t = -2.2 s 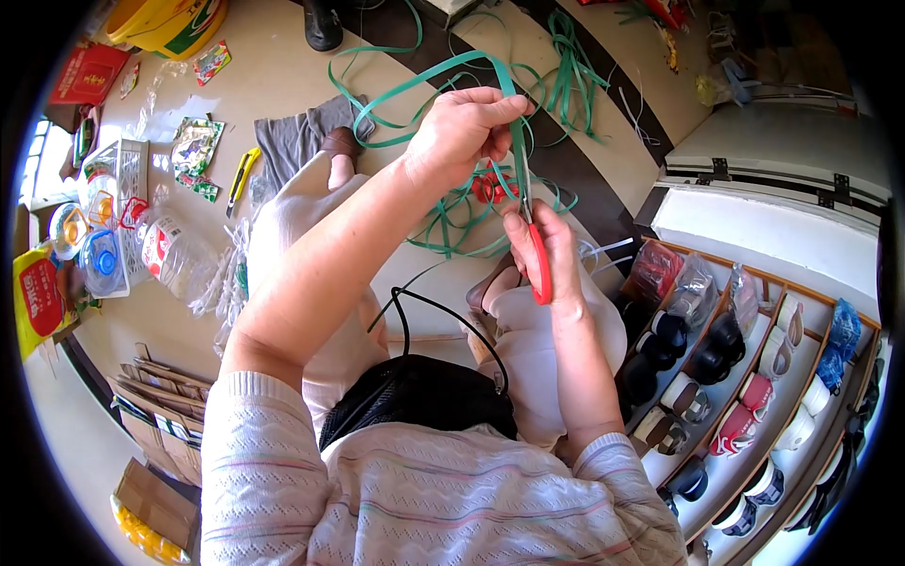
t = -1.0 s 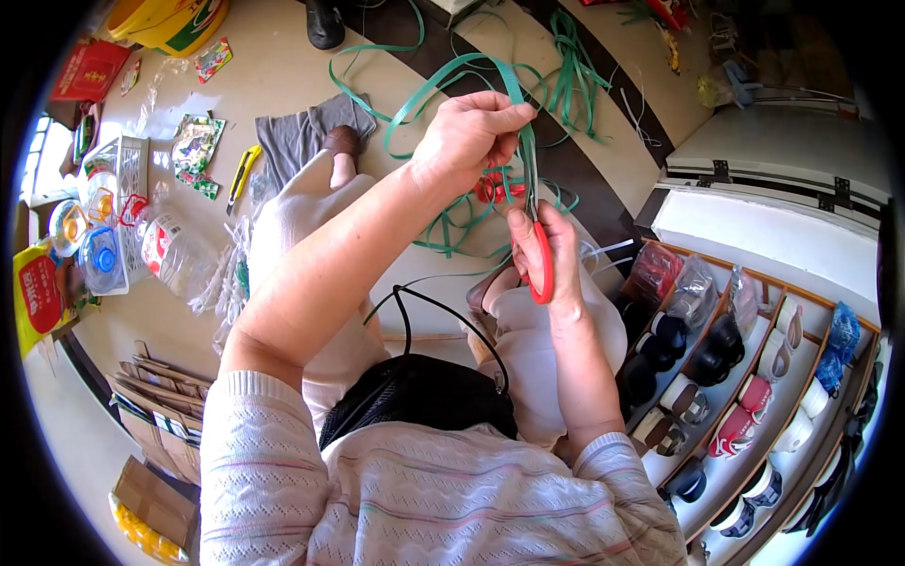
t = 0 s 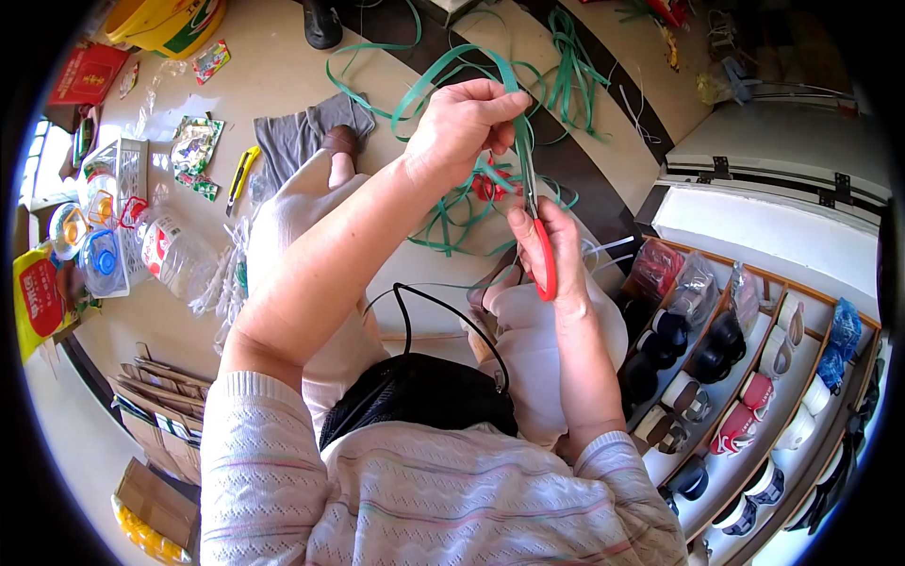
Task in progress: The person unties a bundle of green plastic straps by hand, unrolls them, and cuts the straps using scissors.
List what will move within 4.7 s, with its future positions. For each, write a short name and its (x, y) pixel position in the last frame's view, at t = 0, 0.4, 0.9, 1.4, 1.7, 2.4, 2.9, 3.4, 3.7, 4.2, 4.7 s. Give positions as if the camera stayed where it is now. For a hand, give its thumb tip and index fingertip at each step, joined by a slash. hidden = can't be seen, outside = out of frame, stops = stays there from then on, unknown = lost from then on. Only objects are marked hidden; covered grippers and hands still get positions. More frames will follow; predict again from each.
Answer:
left hand: (523, 93)/(514, 108) (530, 110)/(525, 120) (525, 102)/(522, 113) (529, 107)/(526, 118) (530, 109)/(527, 120) (526, 100)/(516, 118) (520, 97)/(525, 105) (528, 105)/(532, 115) (528, 112)/(532, 121) (518, 95)/(524, 103) (524, 104)/(527, 114)

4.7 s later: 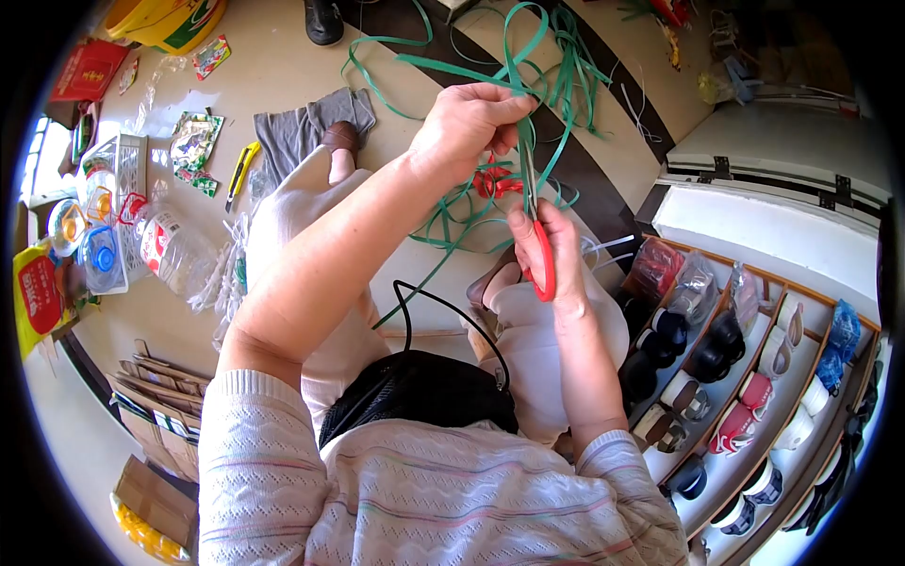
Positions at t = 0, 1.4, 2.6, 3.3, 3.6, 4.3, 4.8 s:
red-handled scissors: (537, 228) (537, 225) (644, 216) (535, 187) (540, 194) stops
green plastic strap: (518, 86) (519, 98) (461, 67) (458, 73) (479, 77) (485, 99) (482, 91)
left hand: (528, 101)/(531, 110) (530, 112)/(527, 122) (450, 35)/(448, 46) (458, 39)/(457, 54) (481, 46)/(476, 59) (481, 70)/(484, 74) (474, 66)/(480, 63)
right hand: (508, 214)/(512, 217) (507, 210)/(510, 212) (635, 198)/(625, 187) (516, 185)/(501, 169) (519, 195)/(511, 190) (511, 187)/(505, 192) (522, 191)/(506, 202)

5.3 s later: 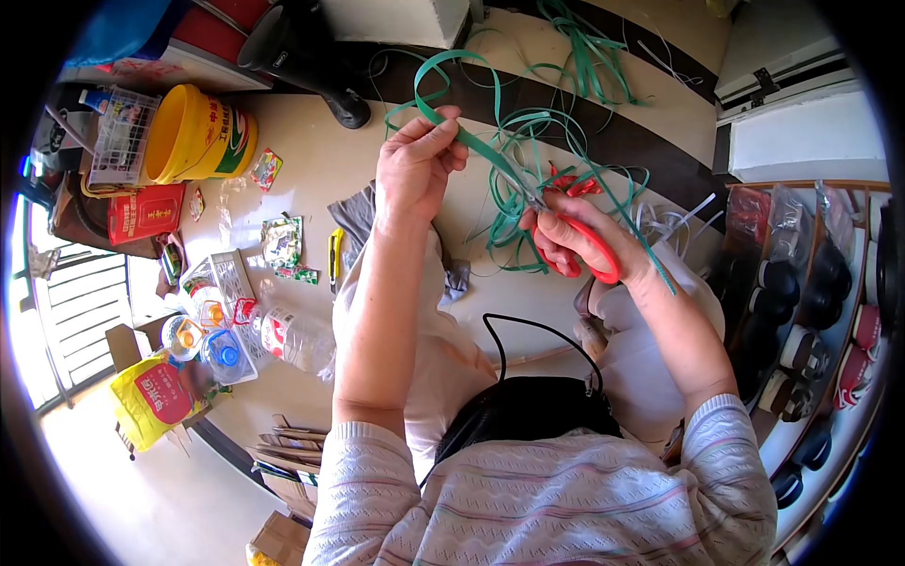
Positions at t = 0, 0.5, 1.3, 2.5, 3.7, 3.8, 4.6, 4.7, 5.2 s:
red-handled scissors: (554, 219) (552, 224) (551, 224) (550, 228) (545, 233) stops
green plastic strap: (467, 139) (465, 139) (485, 154) (482, 154) (472, 147) (472, 147) (479, 153) (468, 148) (468, 145)
left hand: (447, 121)/(454, 112) (446, 123)/(454, 111) (475, 134)/(482, 130) (472, 133)/(483, 137) (459, 126)/(472, 123) (458, 126)/(471, 123) (471, 129)/(481, 134) (460, 123)/(470, 129) (453, 123)/(473, 131)
right hand: (546, 214)/(538, 237) (534, 223)/(540, 242) (524, 226)/(535, 238) (529, 229)/(541, 248) (536, 225)/(529, 249) (533, 225)/(535, 250) (521, 232)/(537, 252) (513, 236)/(530, 247) (517, 250)/(528, 248)

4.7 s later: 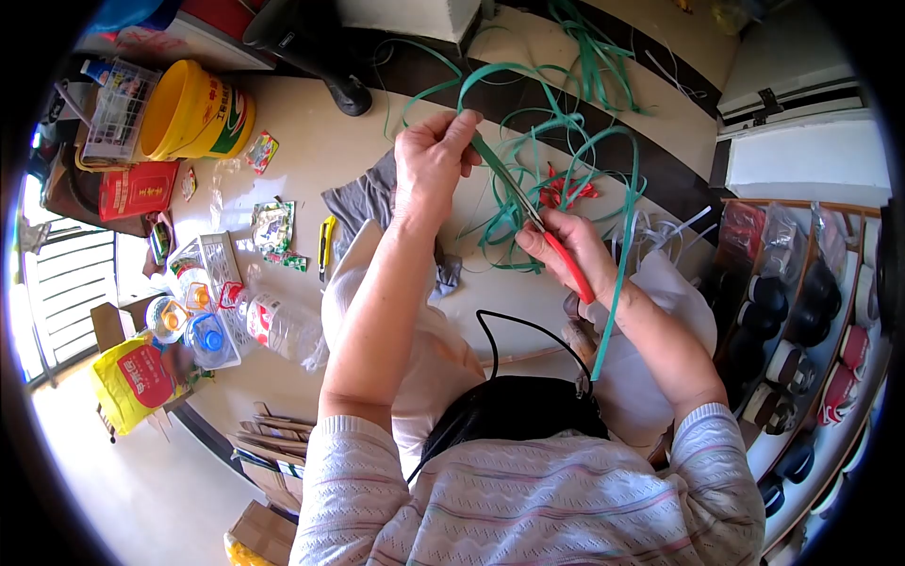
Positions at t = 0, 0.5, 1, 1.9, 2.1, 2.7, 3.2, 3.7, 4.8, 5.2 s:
green plastic strap: (478, 141) (478, 139) (491, 145) (498, 153) (498, 151) (466, 141) (476, 139) stops
left hand: (473, 116)/(481, 122) (465, 114)/(485, 124) (482, 121)/(498, 133) (491, 133)/(504, 144) (491, 132)/(504, 144) (456, 117)/(465, 119) (466, 116)/(482, 125) stops
right hand: (518, 234)/(532, 246) (520, 248)/(531, 247) (524, 234)/(530, 246) (532, 224)/(540, 247) (531, 226)/(542, 249) (516, 238)/(531, 246) (532, 232)/(536, 252) (535, 226)/(543, 249) (540, 223)/(541, 246) (533, 229)/(543, 250)

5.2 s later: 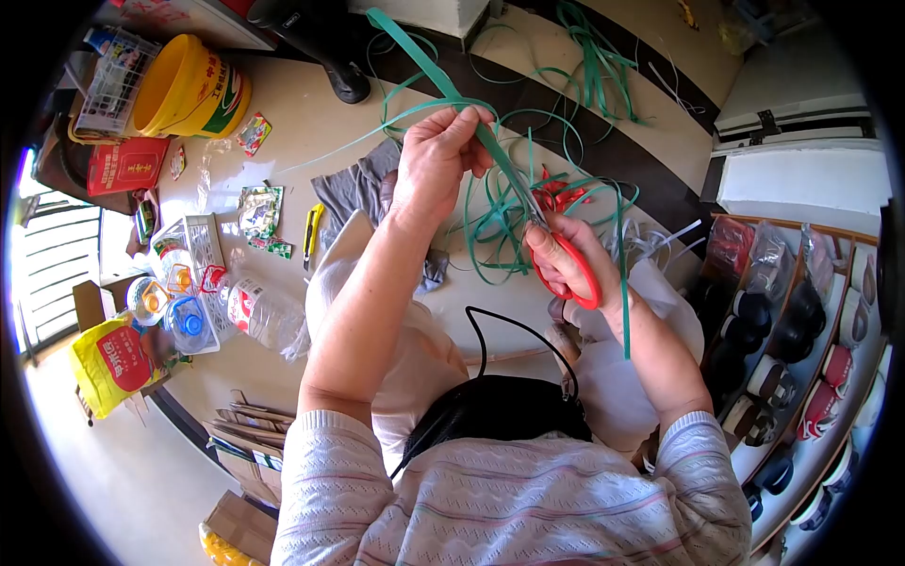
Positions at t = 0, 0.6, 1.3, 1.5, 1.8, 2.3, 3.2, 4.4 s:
red-handled scissors: (547, 235) (546, 236) (541, 234) (543, 234) (545, 234) (547, 233) (603, 176) (555, 228)
green plastic strap: (484, 133) (484, 122) (485, 124) (486, 124) (485, 126) (499, 125) (559, 212) (513, 145)
left hand: (472, 108)/(488, 119) (495, 128)/(509, 142) (499, 141)/(511, 152) (499, 141)/(511, 153) (499, 145)/(510, 152) (503, 143)/(509, 152) (554, 224)/(555, 216) (499, 127)/(509, 135)
right hand: (534, 230)/(541, 252) (534, 226)/(543, 252) (533, 224)/(527, 249) (536, 224)/(523, 245) (532, 224)/(529, 247) (544, 227)/(538, 255) (579, 168)/(594, 154) (532, 226)/(534, 234)

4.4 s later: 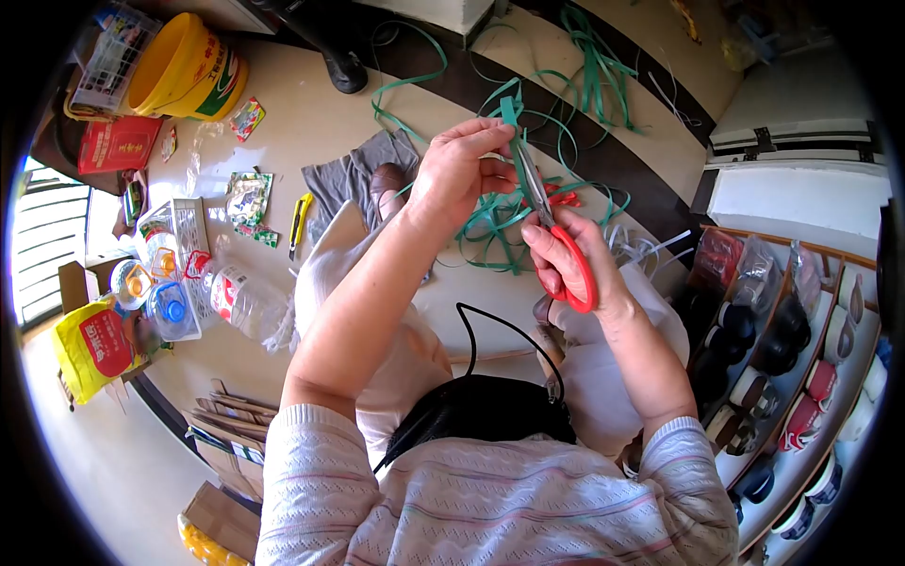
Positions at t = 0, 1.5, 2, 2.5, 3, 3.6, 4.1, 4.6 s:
green plastic strap: (515, 144) (516, 107) (511, 117) (497, 93) (502, 98) (507, 101) (516, 110) (504, 100)
left hand: (502, 125)/(511, 133) (528, 115)/(535, 124) (505, 96)/(512, 103) (509, 99)/(504, 109) (513, 104)/(508, 114) (516, 108)/(510, 119) (524, 119)/(518, 129) (518, 108)/(508, 121)
right hand: (529, 227)/(529, 235) (537, 227)/(540, 231) (532, 233)/(535, 233) (531, 229)/(543, 217) (532, 226)/(547, 228) (528, 227)/(545, 226) (535, 222)/(541, 215) (530, 227)/(540, 217)

